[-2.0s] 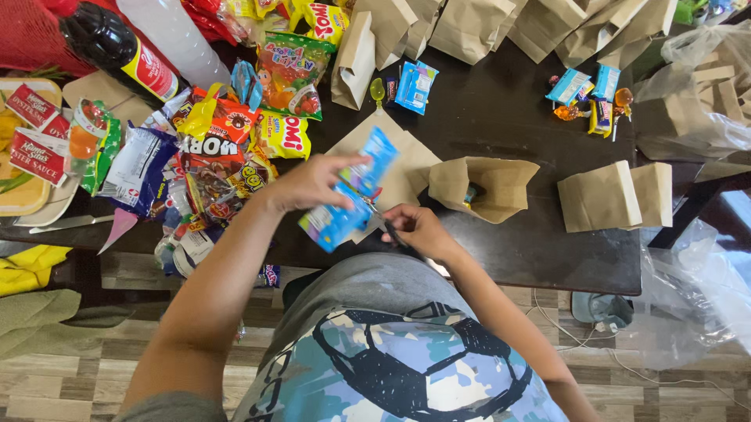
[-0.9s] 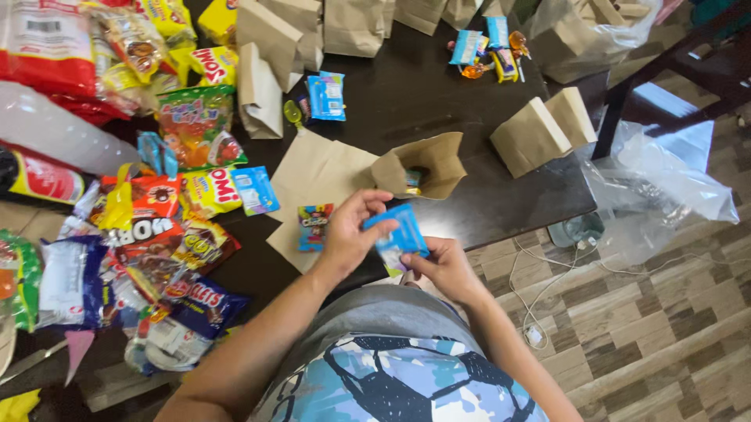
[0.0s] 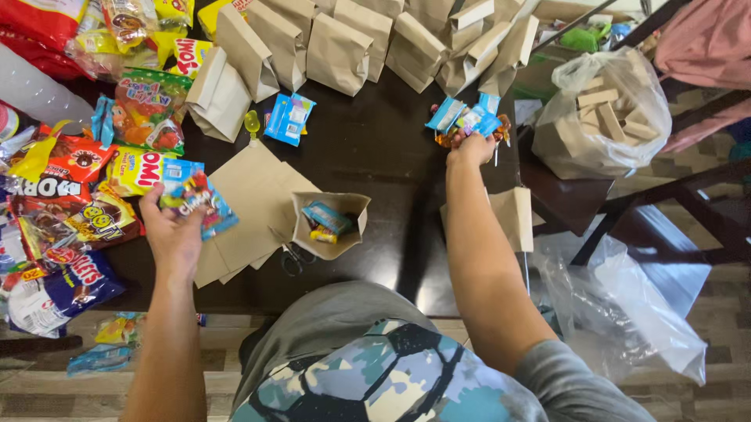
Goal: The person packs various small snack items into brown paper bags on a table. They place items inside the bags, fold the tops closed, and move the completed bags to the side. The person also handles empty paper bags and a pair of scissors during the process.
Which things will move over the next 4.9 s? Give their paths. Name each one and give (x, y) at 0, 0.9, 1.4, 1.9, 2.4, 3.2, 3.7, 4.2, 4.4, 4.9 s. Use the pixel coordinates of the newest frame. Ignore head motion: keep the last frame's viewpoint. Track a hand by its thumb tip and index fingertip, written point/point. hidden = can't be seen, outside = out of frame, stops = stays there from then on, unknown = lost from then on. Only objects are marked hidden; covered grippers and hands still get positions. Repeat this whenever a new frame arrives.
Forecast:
brown paper bag: (329, 224) (329, 224) (343, 221) (348, 219) (344, 208) (350, 205) (353, 211) (370, 222) (364, 231) (363, 250)
colorful Choco packet: (188, 196) (418, 124) (410, 122) stops
blue snack packet: (211, 211) (211, 211) (188, 176) (191, 171) (337, 213) (344, 211) (344, 211) hidden hidden hidden
left hand: (207, 206)/(167, 182) (273, 157)/(259, 131) (214, 190)/(172, 175) (198, 178)/(195, 170) (324, 212)/(335, 205) (318, 238)/(308, 212) (322, 220)/(321, 212) (329, 217)/(315, 170) (355, 232)/(353, 208) (348, 241)/(350, 231)
right hand: (476, 131)/(478, 123) (423, 139)/(439, 135) (389, 234)/(392, 220) (385, 235)/(387, 224) (380, 225)/(381, 221) (358, 245)/(407, 176) (369, 224)/(394, 209) (391, 212)/(410, 196) (388, 224)/(409, 198) (396, 252)/(397, 244)

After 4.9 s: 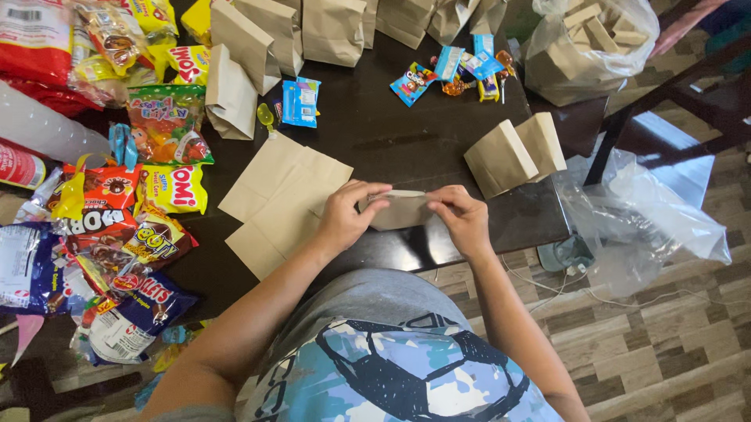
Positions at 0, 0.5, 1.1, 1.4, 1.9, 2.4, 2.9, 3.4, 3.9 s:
brown paper bag: (400, 210) (408, 208) (407, 224) (408, 223) (418, 239) (418, 255) (408, 252) (400, 232) (407, 232)
left hand: (385, 203)/(385, 194) (414, 218)/(420, 193) (405, 218)/(405, 197) (395, 217)/(390, 210) (424, 233)/(410, 217) (416, 261)/(409, 244) (396, 267)/(406, 251) (401, 250)/(401, 246) (404, 261)/(398, 258)
right hand: (430, 206)/(430, 198) (433, 199)/(431, 190) (421, 220)/(426, 216) (428, 219)/(428, 215) (431, 212)/(428, 226) (428, 239)/(426, 243) (424, 266)/(425, 259) (422, 258)/(420, 243) (424, 251)/(422, 252)

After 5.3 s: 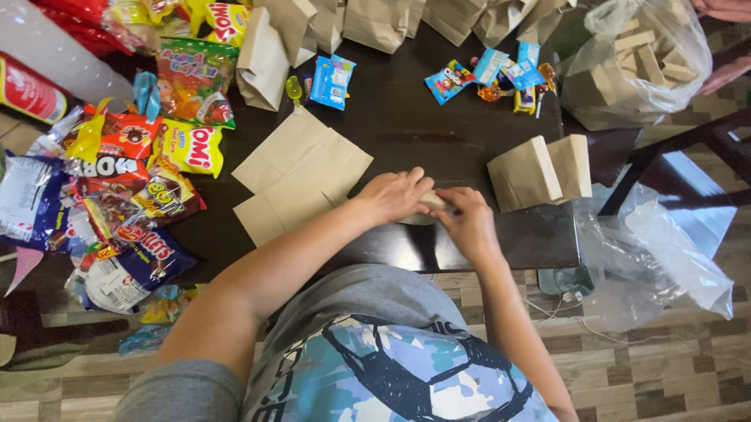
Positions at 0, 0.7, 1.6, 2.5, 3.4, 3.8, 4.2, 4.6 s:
black-handled scissors: (340, 222) (340, 222) (340, 222) (340, 222) (337, 203) (318, 218) stops
brown paper bag: (422, 207) (413, 221) (482, 195) (499, 198) stops
brown paper bag: hidden hidden (309, 179) (309, 179) (288, 177) (263, 194) (284, 213) (308, 211)
left hand: (430, 212)/(422, 188) (402, 199)/(410, 197) (414, 172)/(411, 160) (323, 224)/(295, 172) (276, 202)/(273, 202) (286, 192)/(288, 188) (314, 201)/(316, 200) (324, 202)/(327, 202)
right hand: (437, 211)/(440, 193) (440, 218)/(446, 215) (505, 212)/(511, 210) (384, 225)/(387, 207) (347, 217)/(345, 198) (324, 195)/(313, 162) (333, 190)/(317, 145) (354, 181)/(348, 147)

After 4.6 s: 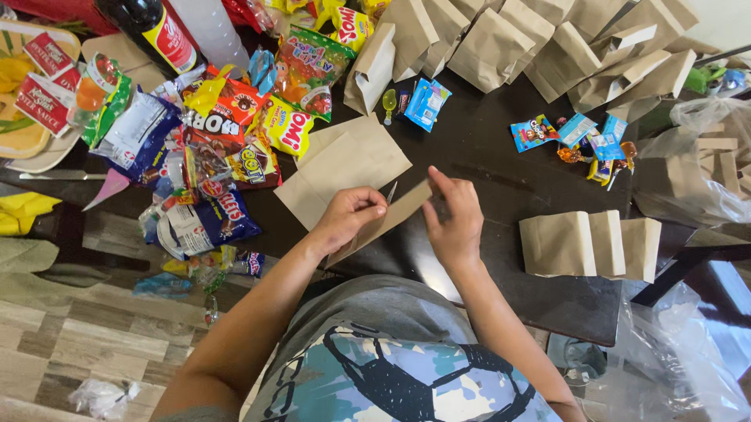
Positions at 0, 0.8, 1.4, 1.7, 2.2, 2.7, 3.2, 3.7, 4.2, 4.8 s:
brown paper bag: (390, 217) (385, 227) (374, 273) (365, 275) (412, 250) (396, 251) (380, 219) (399, 207) (398, 194) (385, 180)
yellow Tomi snack bag: (285, 127) (285, 127) (285, 127) (285, 127) (285, 127) (285, 127) (285, 127) (312, 157) (330, 154) (330, 154)
orange Moby snack bag: (222, 111) (222, 111) (222, 111) (222, 111) (222, 111) (222, 111) (222, 111) (286, 133) (309, 145) (290, 120)
Frooty lollipop bag: (231, 165) (231, 165) (231, 165) (231, 165) (231, 165) (231, 165) (231, 165) (252, 197) (247, 170) (247, 170)
left hand: (384, 210)/(386, 211) (383, 229)/(370, 221) (361, 230)/(376, 234) (357, 229)/(363, 229) (432, 267)/(432, 267) (349, 180)/(359, 167) (331, 155)/(353, 152) (296, 161)/(271, 112) (322, 174)/(302, 127) (345, 162)/(346, 131)
right hand: (426, 200)/(434, 169) (407, 226)/(408, 201) (407, 236)/(411, 231) (404, 261)/(402, 256) (396, 251)/(393, 224) (380, 235)/(381, 208) (375, 220)/(375, 192) (391, 212)/(392, 186) (398, 206)/(400, 179) (382, 187)/(382, 159)

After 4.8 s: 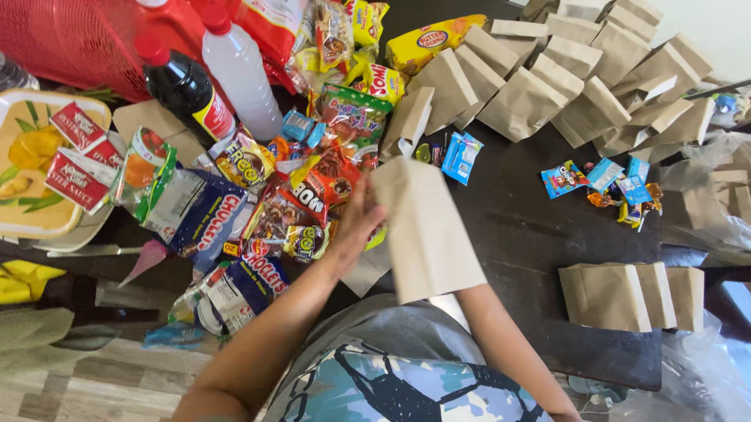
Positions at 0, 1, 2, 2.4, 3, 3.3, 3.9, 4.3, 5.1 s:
brown paper bag: (425, 229) (324, 234) (425, 198) (411, 194) (421, 203) (393, 166) (374, 184) (392, 213) (437, 256)
bunch of blue snack packets and candy: (460, 157) (436, 140) (532, 217) (502, 222) (425, 193) (396, 182) (377, 191) (402, 216) (439, 247)
green lollipop: (424, 154) (409, 145) (486, 220) (477, 226) (462, 237) (454, 242) (480, 242) (497, 241) hidden
purple wrapped candy: (438, 155) hidden (484, 244) (435, 275) (435, 275) (435, 275) (417, 267) (487, 229) hidden
left hand: (380, 209)/(375, 174) (261, 207)/(287, 194) (364, 170)/(390, 169) (364, 169)/(393, 173) (387, 185)/(418, 187) (357, 176)/(391, 168) (332, 183)/(366, 175) (335, 194)/(369, 190) (411, 215)/(446, 217)
right hand: (410, 227)/(409, 199) (405, 161)/(429, 132) (537, 221)/(545, 202) (492, 239)/(499, 207) (470, 205)/(478, 181) (521, 193)/(524, 181) (415, 281)/(423, 256) (487, 244)/(487, 222) (452, 285)/(499, 219)

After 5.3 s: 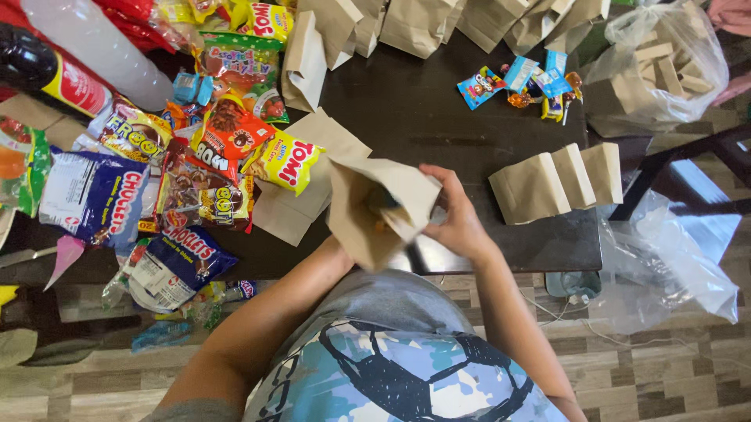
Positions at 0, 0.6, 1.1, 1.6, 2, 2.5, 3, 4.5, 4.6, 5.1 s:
brown paper bag: (379, 209) (410, 215) (388, 203) (390, 204) (410, 208) (404, 204) (402, 181) (403, 218) (402, 229) (397, 215)
bunch of blue snack packets and candy: (386, 207) (414, 216) (376, 196) (386, 201) (398, 206) (396, 206) (382, 181) hidden hidden hidden
left hand: (364, 179)/(398, 175) (354, 185)/(380, 179) (346, 176)/(372, 172) (375, 196)/(383, 180) (370, 219)/(394, 201) (381, 229)/(365, 158) (385, 208)/(369, 154) (392, 209)/(376, 203) (391, 212)/(384, 209) (387, 198)/(387, 182)
right hand: (408, 225)/(424, 167) (411, 232)/(443, 183) (433, 236)/(422, 228) (435, 229)/(432, 220) (442, 236)/(438, 230) (408, 242)/(464, 185) (412, 215)/(440, 181) (434, 219)/(441, 216) (434, 227)/(441, 222) (425, 221)/(438, 190)

